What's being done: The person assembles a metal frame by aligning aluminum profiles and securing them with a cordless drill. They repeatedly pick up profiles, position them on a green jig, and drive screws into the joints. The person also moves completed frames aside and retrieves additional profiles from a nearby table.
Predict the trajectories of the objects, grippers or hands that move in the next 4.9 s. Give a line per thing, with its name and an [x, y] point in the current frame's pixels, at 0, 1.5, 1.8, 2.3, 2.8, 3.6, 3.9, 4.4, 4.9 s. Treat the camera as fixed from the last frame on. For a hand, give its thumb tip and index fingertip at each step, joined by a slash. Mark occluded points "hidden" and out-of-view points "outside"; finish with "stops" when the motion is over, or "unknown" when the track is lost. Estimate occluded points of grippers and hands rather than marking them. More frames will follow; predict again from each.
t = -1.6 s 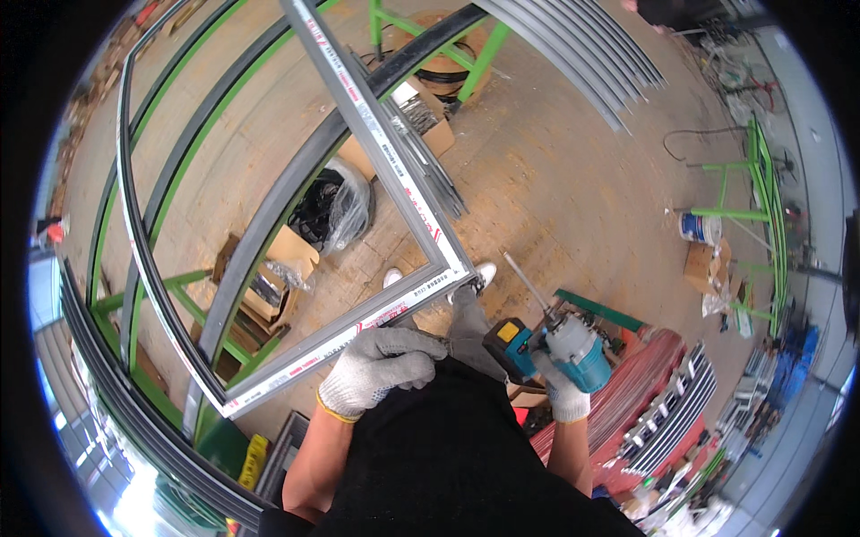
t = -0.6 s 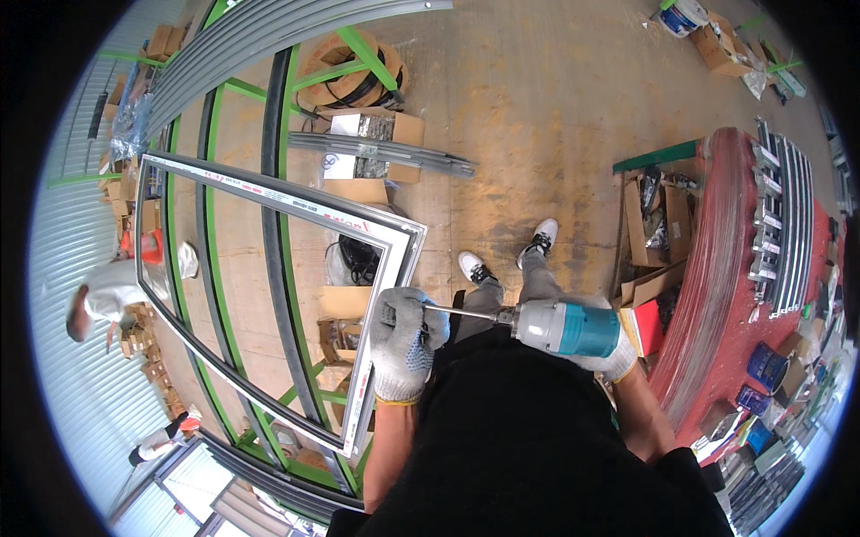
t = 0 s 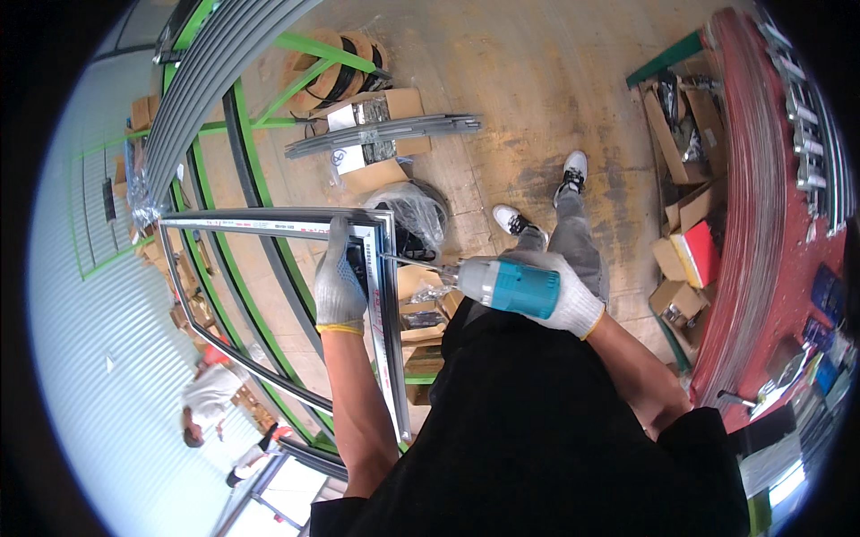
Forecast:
teal cordless drill: [508, 285] [500, 271] [502, 281] [546, 284] [595, 222] [451, 121] [417, 120] [413, 120] [401, 104]
rectangular aluminum frame: [269, 302] [270, 305] [270, 302] [279, 300] [279, 300] [274, 296] [280, 300] [290, 312] [295, 315]
left hand: [338, 223]/[358, 227] [348, 208]/[357, 204] [351, 209]/[361, 209] [317, 234]/[347, 227] [324, 305]/[334, 296] [401, 257]/[407, 248] [404, 264]/[410, 255] [404, 257]/[414, 252] [397, 251]/[413, 245]
right hand: [505, 299]/[498, 263] [490, 289]/[481, 258] [490, 286]/[481, 257] [529, 291]/[524, 258] [578, 246]/[573, 223] [468, 149]/[434, 137] [431, 137]/[420, 146] [417, 129]/[404, 142] [425, 122]/[400, 131]

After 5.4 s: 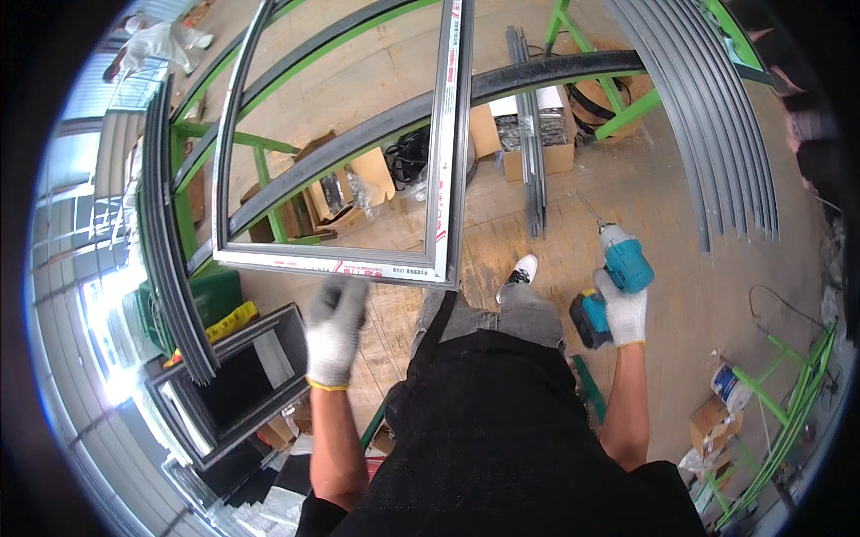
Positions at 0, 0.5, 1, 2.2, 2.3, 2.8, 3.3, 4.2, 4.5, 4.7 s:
teal cordless drill: [615, 275] [524, 313] [525, 367] outside outside hidden hidden outside stops
rectangular aluminum frame: [343, 128] [343, 138] [385, 100] [460, 184] [469, 196] [353, 73] [373, 93] [645, 282] [544, 411] [466, 439]
left hand: [358, 281]/[362, 290] [326, 278]/[317, 249] [358, 253]/[336, 238] [440, 404]/[436, 400] [427, 389]/[426, 383] [251, 226]/[243, 233] [290, 297]/[288, 297] outside [706, 282]/[711, 258] [607, 453]/[626, 436]
right hand: [596, 276]/[604, 265] [519, 322]/[530, 322] [508, 342]/[524, 333] [473, 532]/[468, 531] [463, 517]/[459, 517] [485, 291]/[519, 280] [507, 197]/[550, 187] outside [462, 524]/[461, 531] [370, 513]/[363, 518]

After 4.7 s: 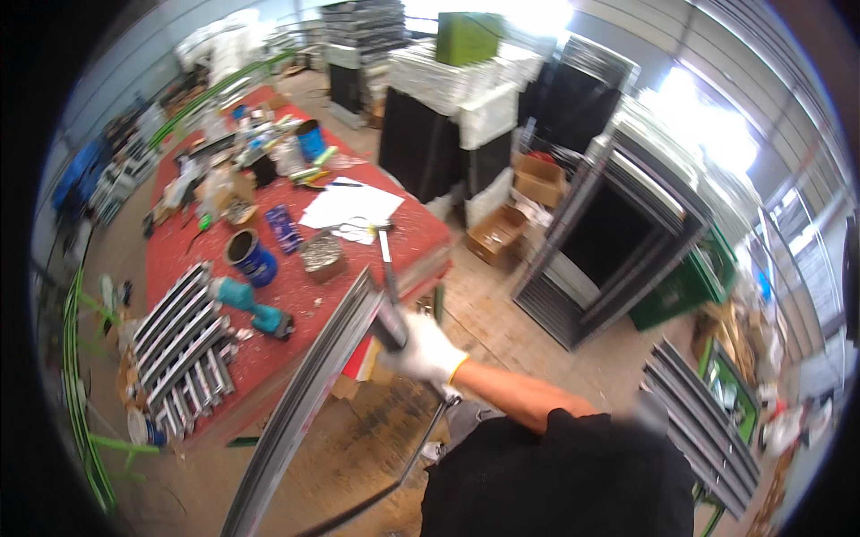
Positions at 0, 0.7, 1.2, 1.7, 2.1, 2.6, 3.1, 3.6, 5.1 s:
rectangular aluminum frame: [343, 430] [533, 285] [584, 295] [601, 285] [608, 256] stops
long aluminum profile: hidden hidden hidden hidden hidden [690, 473] [668, 509] outside outside
left hand: outside [483, 235]/[467, 234] [567, 211]/[548, 207] [579, 203]/[561, 192] [525, 251]/[512, 249] [518, 275]/[508, 277] [554, 320]/[549, 319] [578, 480]/[568, 464] [597, 485]/[589, 474]
right hand: [381, 355]/[385, 320] [649, 270]/[655, 270] [676, 310]/[681, 312] [673, 300]/[677, 314] [640, 292]/[650, 303] [636, 467]/[621, 481] [598, 484]/[590, 491] [577, 496]/[571, 523] outside

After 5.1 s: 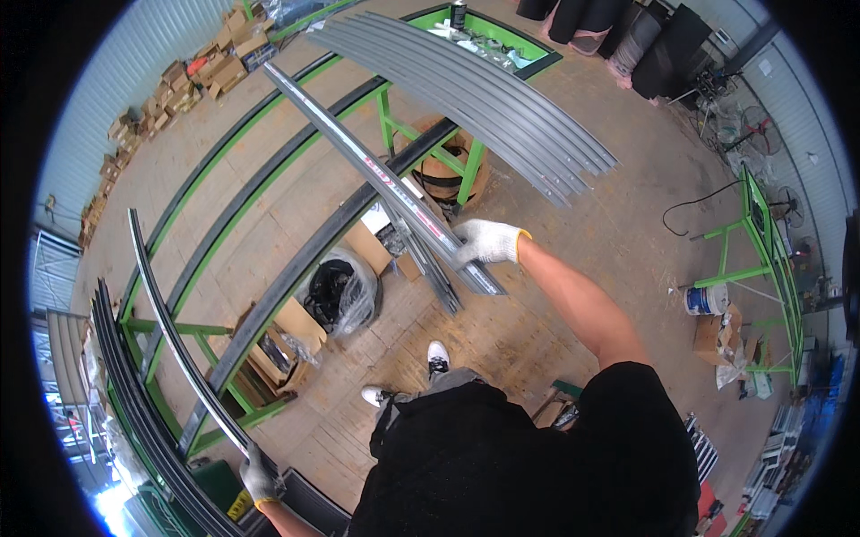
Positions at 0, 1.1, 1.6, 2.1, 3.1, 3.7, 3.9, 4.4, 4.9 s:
long aluminum profile: [168, 329] [197, 367] [212, 368] [216, 377] [181, 355] [168, 347] stops
long aluminum profile: [376, 175] [372, 209] [363, 234] [363, 234] [363, 234] [390, 220] [389, 216] [380, 207] [352, 188]
left hand: [249, 443]/[260, 458] [258, 437]/[268, 444] [279, 404]/[291, 413] [284, 398]/[298, 405] [245, 438]/[254, 446] [398, 291]/[397, 307] [431, 277]/[431, 293] [441, 274]/[438, 291] [295, 335]/[290, 336]
right hand: [456, 265]/[456, 249] [447, 268]/[442, 229] [351, 430]/[349, 425] [334, 449]/[339, 449] [399, 384]/[399, 373] [488, 323]/[484, 315] [484, 322]/[478, 315] [448, 320]/[443, 321] [466, 330]/[467, 319]

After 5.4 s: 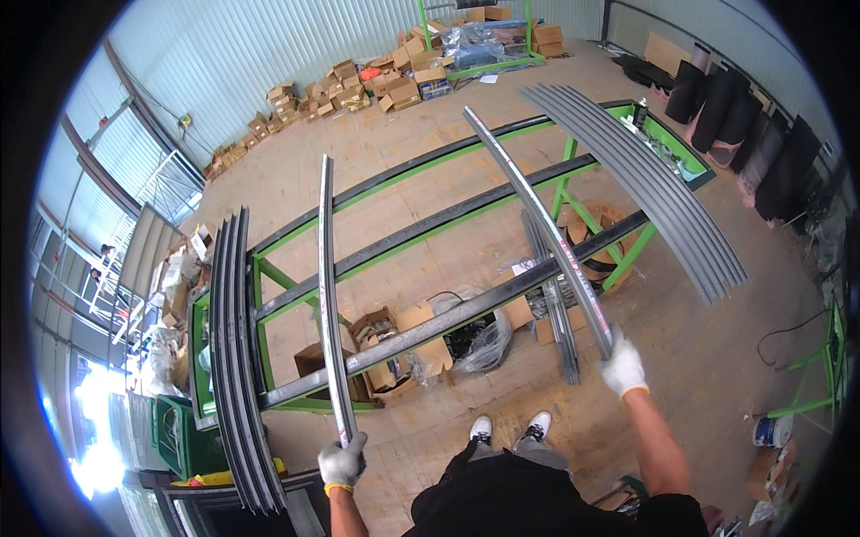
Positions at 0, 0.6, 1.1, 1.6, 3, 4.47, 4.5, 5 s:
long aluminum profile: [544, 222] [555, 262] [573, 299] [573, 299] [573, 299] [567, 290] stops
short aluminum profile with corner connectors: hidden hidden outside outside [673, 482] [593, 430] [593, 429] [585, 425]
left hand: [362, 436]/[358, 454] [379, 393]/[383, 407] [504, 406]/[503, 413] [590, 495]/[581, 497] [607, 488]/[595, 468] [582, 329]/[576, 334] stops
right hand: [603, 363]/[617, 323] [585, 353]/[616, 335] [672, 509]/[682, 505] outside [661, 459]/[660, 458] [582, 405]/[577, 414] [581, 405]/[577, 413] [574, 397]/[570, 408]

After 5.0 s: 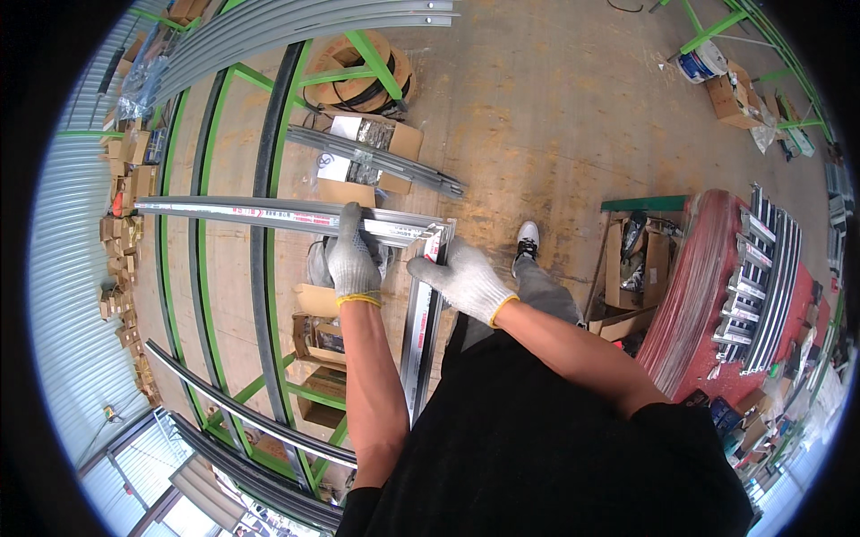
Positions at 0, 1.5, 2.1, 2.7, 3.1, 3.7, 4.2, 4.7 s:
long aluminum profile: [235, 413] [235, 413] [235, 413] [268, 422] [284, 438] [284, 438] [283, 438] [284, 430]
long aluminum profile: [282, 215] [283, 215] [274, 212] [263, 205] [254, 207] [248, 324] [265, 344] [287, 331]
short aluminum profile with corner connectors: [425, 315] [411, 300] [400, 301] [411, 344] [414, 332] [381, 424] [377, 434] [379, 426]
left hand: [351, 205]/[363, 216] [333, 198]/[341, 199] [333, 203]/[346, 205] [381, 478]/[402, 466] [406, 448]/[433, 422] [414, 446]/[441, 433] [341, 418]/[346, 411] [352, 401]/[350, 398]
right hand: [415, 267]/[434, 267] [415, 246]/[442, 229] [411, 241]/[444, 213] [413, 180]/[427, 172] [405, 166]/[417, 163] [409, 397]/[411, 390] [411, 403]/[413, 397] [410, 411]/[411, 398]

